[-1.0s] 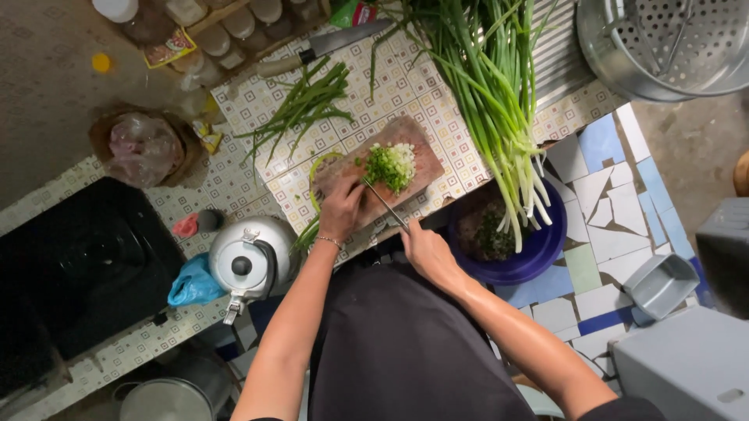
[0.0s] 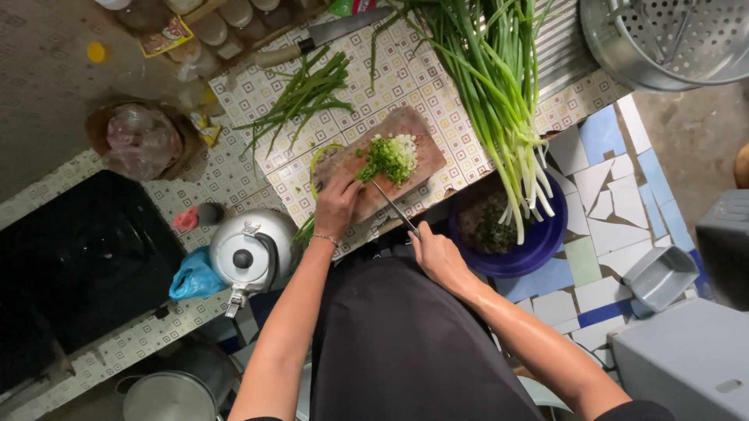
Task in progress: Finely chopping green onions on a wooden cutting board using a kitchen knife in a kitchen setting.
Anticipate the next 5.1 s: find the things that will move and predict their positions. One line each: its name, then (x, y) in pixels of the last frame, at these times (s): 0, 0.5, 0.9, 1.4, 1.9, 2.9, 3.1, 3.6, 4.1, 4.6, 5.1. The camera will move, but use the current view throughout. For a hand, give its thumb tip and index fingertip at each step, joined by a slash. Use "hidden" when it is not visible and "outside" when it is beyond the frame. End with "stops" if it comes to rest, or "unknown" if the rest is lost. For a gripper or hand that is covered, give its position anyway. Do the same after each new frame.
kitchen knife with dark blade: (397, 209) (395, 208) (386, 209) (384, 210) (385, 213) (395, 187) (393, 191) (399, 208) (399, 211) (397, 214) (394, 217)
right hand: (410, 240)/(420, 241) (407, 239)/(417, 239) (401, 234)/(412, 230) (405, 239)/(412, 232) (406, 241)/(413, 233) (405, 215)/(418, 218) (403, 221)/(413, 223) (415, 238)/(424, 237) (415, 239)/(425, 233) (411, 240)/(421, 239) (409, 243)/(420, 244)

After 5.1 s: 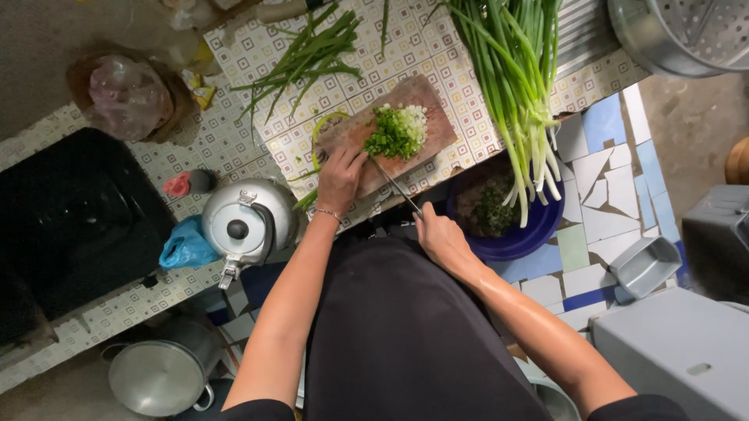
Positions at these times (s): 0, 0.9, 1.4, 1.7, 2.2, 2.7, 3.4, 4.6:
kitchen knife with dark blade: (399, 191) (393, 188) (394, 191) (388, 189) (388, 193) (386, 191) (374, 181) (406, 157)
small bunch of green onion stalks: (324, 186) (323, 187) (321, 185) (321, 187) (320, 188) (320, 186) (320, 184) (320, 168)
left hand: (364, 159)/(364, 157) (364, 158)/(359, 159) (361, 160)/(357, 160) (356, 159)/(355, 158) (355, 163)/(353, 163) (352, 162)/(352, 161) (351, 165)/(351, 162) (330, 157)/(332, 156)
right hand: (414, 218)/(425, 220) (411, 219)/(420, 215) (406, 221)/(417, 222) (401, 217)/(409, 216) (404, 223)/(413, 218) (403, 220)/(412, 218) (391, 211)/(399, 208) (414, 186)/(423, 191)

